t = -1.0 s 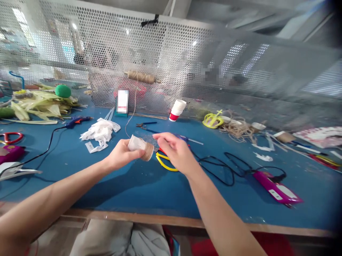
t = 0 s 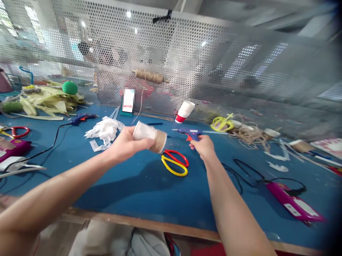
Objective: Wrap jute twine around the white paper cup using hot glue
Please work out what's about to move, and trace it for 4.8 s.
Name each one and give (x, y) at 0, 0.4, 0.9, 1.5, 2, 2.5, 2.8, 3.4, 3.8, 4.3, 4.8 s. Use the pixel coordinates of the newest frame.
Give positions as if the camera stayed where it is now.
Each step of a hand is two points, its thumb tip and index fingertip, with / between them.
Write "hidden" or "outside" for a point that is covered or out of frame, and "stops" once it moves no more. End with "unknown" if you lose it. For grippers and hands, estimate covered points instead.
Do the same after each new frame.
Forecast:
white paper cup partly wrapped in twine: (150, 137) (141, 148) (153, 170) (139, 143) stops
blue hot glue gun with glue stick: (185, 137) (183, 133) (177, 140) (170, 141) (167, 142) (172, 139) (179, 139) (178, 140) stops
left hand: (155, 141)/(152, 138) (147, 153)/(144, 151) (157, 177)/(155, 175) (142, 150)/(141, 149) (142, 149)/(142, 150) (142, 149)/(144, 150) (143, 147)/(144, 148) (141, 147)/(141, 148) (141, 148)/(141, 149) stops

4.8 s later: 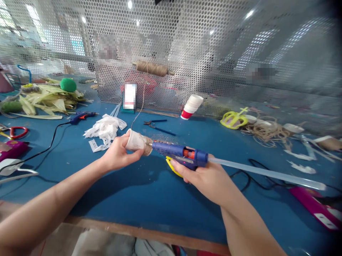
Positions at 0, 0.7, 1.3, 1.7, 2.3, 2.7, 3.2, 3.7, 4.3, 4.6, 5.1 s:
white paper cup partly wrapped in twine: (139, 142) (140, 144) (139, 143) (142, 147) (144, 150) (142, 149) (140, 146) (143, 149) (140, 145) (143, 150) (143, 151)
blue hot glue gun with glue stick: (183, 154) (184, 153) (184, 155) (186, 152) (187, 153) (187, 153) (185, 158) (187, 152) (184, 158) (188, 153) (202, 130)
left hand: (142, 152)/(144, 152) (142, 153)/(143, 155) (142, 151)/(143, 152) (144, 156)/(144, 160) (144, 162)/(145, 163) (143, 159)/(144, 162) (142, 155)/(143, 158) (143, 159)/(145, 162) (143, 153)/(142, 157) (144, 160)/(145, 162) (144, 159)/(144, 162)
right hand: (172, 161)/(172, 167) (173, 160)/(176, 170) (173, 161)/(175, 170) (175, 159)/(186, 175) (177, 161)/(185, 174) (178, 162)/(189, 177) (176, 164)/(184, 179) (178, 161)/(189, 177) (176, 164)/(179, 176) (178, 161)/(190, 176) (188, 133)/(190, 138)

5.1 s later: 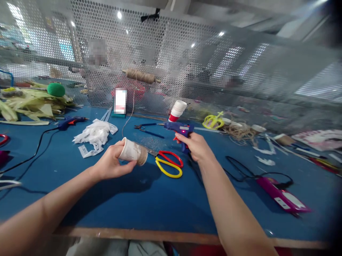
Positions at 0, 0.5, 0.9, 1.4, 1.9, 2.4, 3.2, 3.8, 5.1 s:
white paper cup partly wrapped in twine: (134, 152) (135, 155) (135, 154) (135, 153) (148, 174) (148, 168) (140, 166) (143, 171) (139, 156)
blue hot glue gun with glue stick: (181, 131) (173, 140) (176, 143) stops
strand of jute twine: (127, 122) (127, 122) (127, 122) (127, 122) (127, 122) (143, 136) (150, 131) (143, 136) (134, 129)
left hand: (135, 160)/(135, 163) (136, 162)/(135, 167) (135, 161)/(133, 165) (135, 160)/(135, 164) (146, 186)/(152, 187) (147, 180)/(149, 183) (143, 175)/(142, 174) (142, 182)/(142, 184) (142, 176)/(145, 165)
right hand: (174, 134)/(176, 139) (172, 141)/(177, 146) (154, 129)/(156, 130) (142, 124)/(144, 122) (149, 144)/(135, 167) (153, 146)/(152, 149) (158, 136)/(160, 142) (150, 144)/(152, 149) (149, 160)/(144, 150)

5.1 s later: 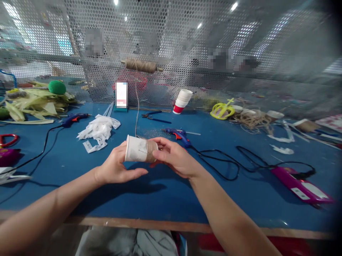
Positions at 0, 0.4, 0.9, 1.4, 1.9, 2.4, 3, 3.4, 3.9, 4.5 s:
white paper cup partly wrapped in twine: (142, 150) (136, 150) (135, 149) (139, 153) (136, 146) (134, 143) stops
blue hot glue gun with glue stick: (181, 136) (181, 136) (181, 136) (178, 135) (187, 126) (177, 145) (171, 151) (171, 153) (172, 154) (175, 152)
left hand: (145, 170)/(147, 158) (141, 153)/(140, 147) (141, 154)/(139, 149) (142, 162)/(144, 161) (138, 156)/(139, 156) (137, 153)/(140, 151) (136, 152)/(138, 148) (135, 151)/(137, 147) (135, 151)/(136, 148) (135, 152)/(139, 151)
right hand: (151, 153)/(146, 144) (141, 161)/(144, 144) (144, 157)/(145, 141) (180, 139)/(181, 138) (176, 135)/(176, 137) (166, 153)/(169, 157) (164, 156)/(165, 155) (164, 157)/(163, 154) (165, 157)/(163, 154) (167, 157)/(166, 157)

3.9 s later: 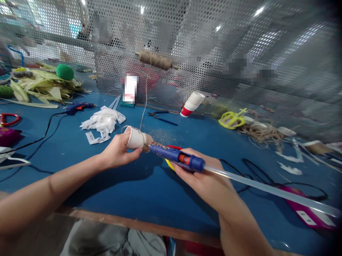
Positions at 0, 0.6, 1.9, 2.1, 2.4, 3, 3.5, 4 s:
white paper cup partly wrapped in twine: (139, 139) (140, 140) (142, 144) (141, 142) (144, 146) (144, 146) (141, 143) (142, 144)
blue hot glue gun with glue stick: (180, 158) (185, 157) (187, 153) (188, 156) (191, 153) (191, 153) (186, 157) (188, 155)
left hand: (140, 149)/(142, 146) (141, 150)/(145, 150) (142, 155)/(148, 155) (142, 153)/(149, 153) (143, 156)/(147, 156) (144, 157)/(147, 157) (142, 153)/(146, 152) (143, 154)/(146, 155)
right hand: (173, 160)/(171, 157) (175, 160)/(174, 160) (177, 158)/(178, 160) (177, 160)/(180, 163) (181, 155)/(179, 159) (183, 154)/(179, 160) (177, 161)/(179, 165) (180, 157)/(179, 162)

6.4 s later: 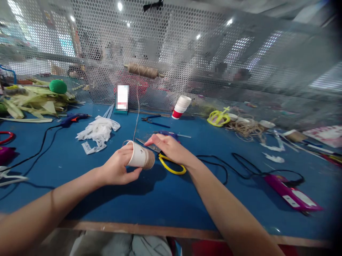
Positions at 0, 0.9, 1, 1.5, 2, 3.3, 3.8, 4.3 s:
white paper cup partly wrapped in twine: (141, 156) (143, 163) (144, 164) (143, 165) (143, 163) (140, 151) stops
strand of jute twine: (137, 123) (162, 127) (162, 127) (152, 130) (152, 130) (138, 127) stops
left hand: (141, 166)/(144, 168) (147, 175)/(146, 171) (147, 176)/(146, 173) (144, 178)/(146, 175) (142, 171)/(142, 174) (140, 162)/(144, 161) (142, 160)/(142, 148) (144, 161)/(140, 155)
right hand: (151, 135)/(145, 147) (160, 136)/(162, 138) (159, 136)/(160, 138) (150, 142)/(151, 145) (151, 142)/(152, 144) (157, 134)/(146, 141) (144, 157)/(146, 144) (179, 128)/(179, 133)

